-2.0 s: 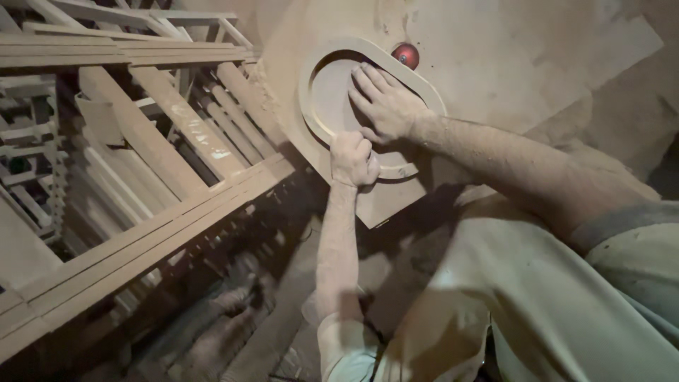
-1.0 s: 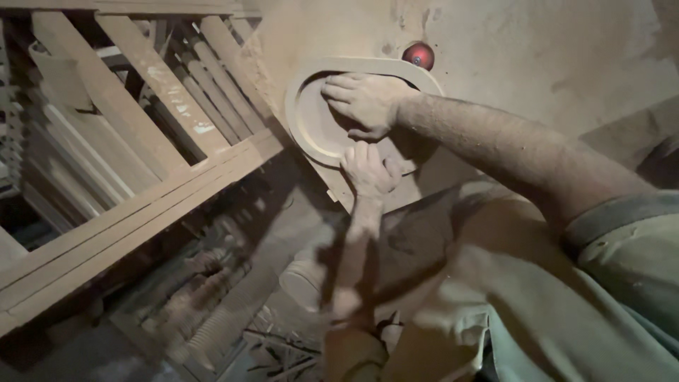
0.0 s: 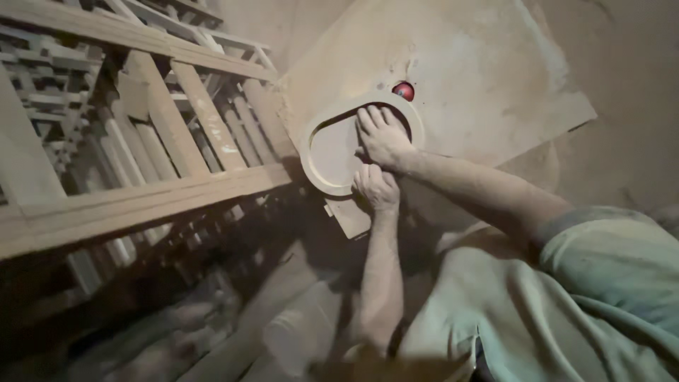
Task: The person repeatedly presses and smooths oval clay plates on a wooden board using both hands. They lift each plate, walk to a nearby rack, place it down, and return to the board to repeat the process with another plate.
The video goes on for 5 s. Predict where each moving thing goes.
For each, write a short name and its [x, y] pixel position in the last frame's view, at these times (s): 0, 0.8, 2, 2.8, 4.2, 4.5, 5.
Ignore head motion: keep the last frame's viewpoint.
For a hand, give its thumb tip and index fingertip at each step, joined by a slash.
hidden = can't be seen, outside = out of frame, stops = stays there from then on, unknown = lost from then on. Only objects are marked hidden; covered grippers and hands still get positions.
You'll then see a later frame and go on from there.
oval rimmed plate: [361, 143] [371, 142] [376, 162] [368, 155] [389, 163] [390, 163] [395, 163]
left hand: [384, 166]/[381, 172] [343, 139]/[340, 115] [364, 193]/[338, 176] [368, 182]/[336, 173] [401, 204]/[374, 162] [407, 202]/[373, 165] [415, 198]/[377, 167]
right hand: [358, 154]/[359, 118] [376, 149]/[380, 111] [378, 171]/[356, 142] [372, 157]/[346, 140] [377, 164]/[368, 129] [373, 167]/[363, 133] [381, 170]/[360, 138]

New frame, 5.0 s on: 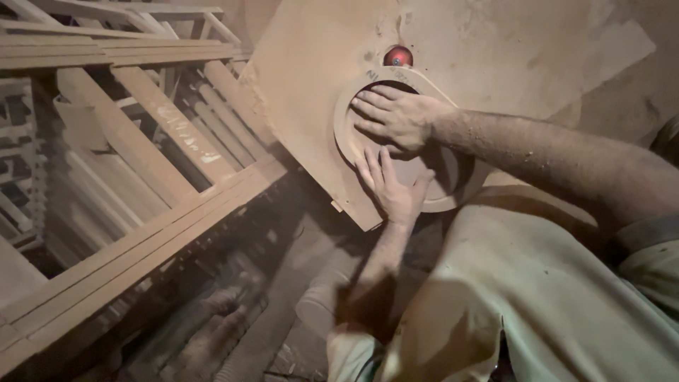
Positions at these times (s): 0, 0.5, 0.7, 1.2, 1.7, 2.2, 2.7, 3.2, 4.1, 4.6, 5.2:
oval rimmed plate: [403, 138] [403, 135] [395, 130] [398, 117] [399, 116] [386, 116] [381, 119] [377, 127] [376, 140] stops
left hand: [432, 173]/[384, 147] [427, 165]/[383, 147] [420, 159]/[375, 144] [422, 146]/[362, 135] [427, 169]/[385, 133] [366, 170]/[359, 136] [376, 179]/[361, 145] [384, 183]/[364, 154] [404, 187]/[375, 168] [400, 182]/[385, 171] [412, 173]/[382, 167]
right hand: [389, 148]/[358, 116] [382, 150]/[350, 125] [378, 145]/[345, 119] [382, 135]/[367, 93] [394, 133]/[378, 88] [377, 137]/[367, 90] [359, 132]/[340, 92] [352, 138]/[328, 114] [351, 159]/[324, 148] [353, 170]/[330, 167] [345, 174]/[336, 173]

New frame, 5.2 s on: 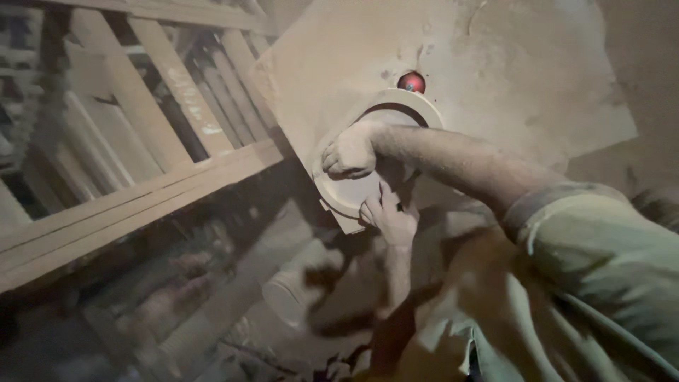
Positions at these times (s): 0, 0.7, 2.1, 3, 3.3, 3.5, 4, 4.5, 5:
oval rimmed plate: [378, 154] [393, 139] [386, 160] [384, 162] [387, 160] [389, 152] [402, 148] [397, 153] [397, 154]
left hand: [411, 193]/[384, 181] [421, 191]/[398, 168] [370, 193]/[347, 150] [382, 196]/[357, 173] [391, 194]/[362, 171] [391, 184]/[361, 162] [415, 186]/[384, 160] [383, 185]/[378, 182] [383, 189]/[377, 189]
right hand: [345, 180]/[337, 177] [382, 157]/[403, 101] [380, 180]/[359, 132] [387, 180]/[349, 145] [386, 172]/[352, 145] [375, 155]/[350, 139] [390, 158]/[394, 118] [382, 162]/[386, 120] [380, 165]/[378, 121]

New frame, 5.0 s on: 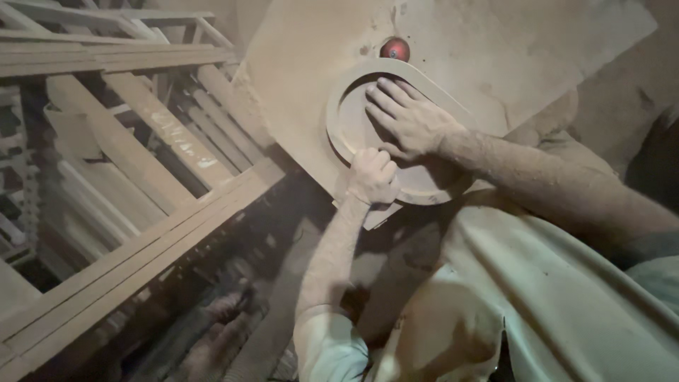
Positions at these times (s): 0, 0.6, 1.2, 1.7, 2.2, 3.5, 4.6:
oval rimmed plate: [400, 131] [373, 118] [368, 97] [359, 93] [358, 57] [378, 317] [324, 337]
left hand: [395, 172]/[389, 173] [394, 153]/[381, 157] [355, 113]/[345, 106] [298, 117]/[273, 98] [388, 101]/[350, 95] [388, 339]/[390, 329] [371, 303]/[369, 301]
right hand: [385, 146]/[371, 101] [352, 123]/[331, 103] [372, 123]/[358, 74] [363, 110]/[328, 91] [359, 87]/[330, 98] [553, 219]/[546, 194] [547, 303]/[564, 293]

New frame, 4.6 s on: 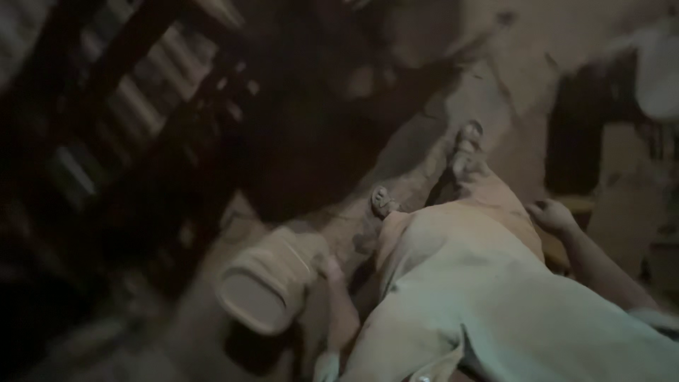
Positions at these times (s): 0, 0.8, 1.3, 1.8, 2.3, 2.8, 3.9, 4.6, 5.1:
oval rimmed plate: hidden [677, 74] outside outside outside outside outside outside outside
left hand: [321, 245]/[318, 251] [460, 146]/[442, 145] [543, 106]/[526, 111] [468, 4]/outside outside outside outside outside outside
right hand: [518, 201]/[530, 196] [632, 76]/[648, 78] [673, 55]/[671, 61] outside outside outside outside outside unknown

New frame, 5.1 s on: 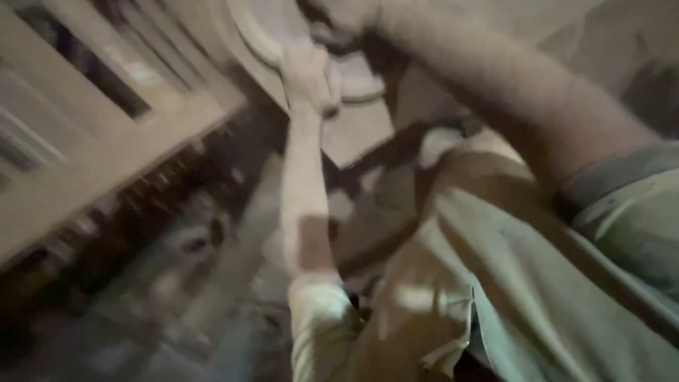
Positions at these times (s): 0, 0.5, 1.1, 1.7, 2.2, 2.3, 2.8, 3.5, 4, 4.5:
oval rimmed plate: [308, 27] [356, 70] [307, 9] [331, 92] [360, 109] [368, 111] [372, 105] [352, 86] [353, 94] [358, 108]
wooden router table with red bit: [366, 42] [366, 42] outside [361, 22] [432, 38] [434, 46] [445, 67] stops
left hand: [337, 67]/[325, 64] [341, 74]/[329, 66] [318, 67]/[307, 66] [337, 141]/[327, 140] [364, 155]/[354, 150] [370, 154]/[360, 149] [352, 141]/[341, 133] [337, 123]/[320, 117] [348, 135]/[327, 129] [366, 148]/[348, 147]

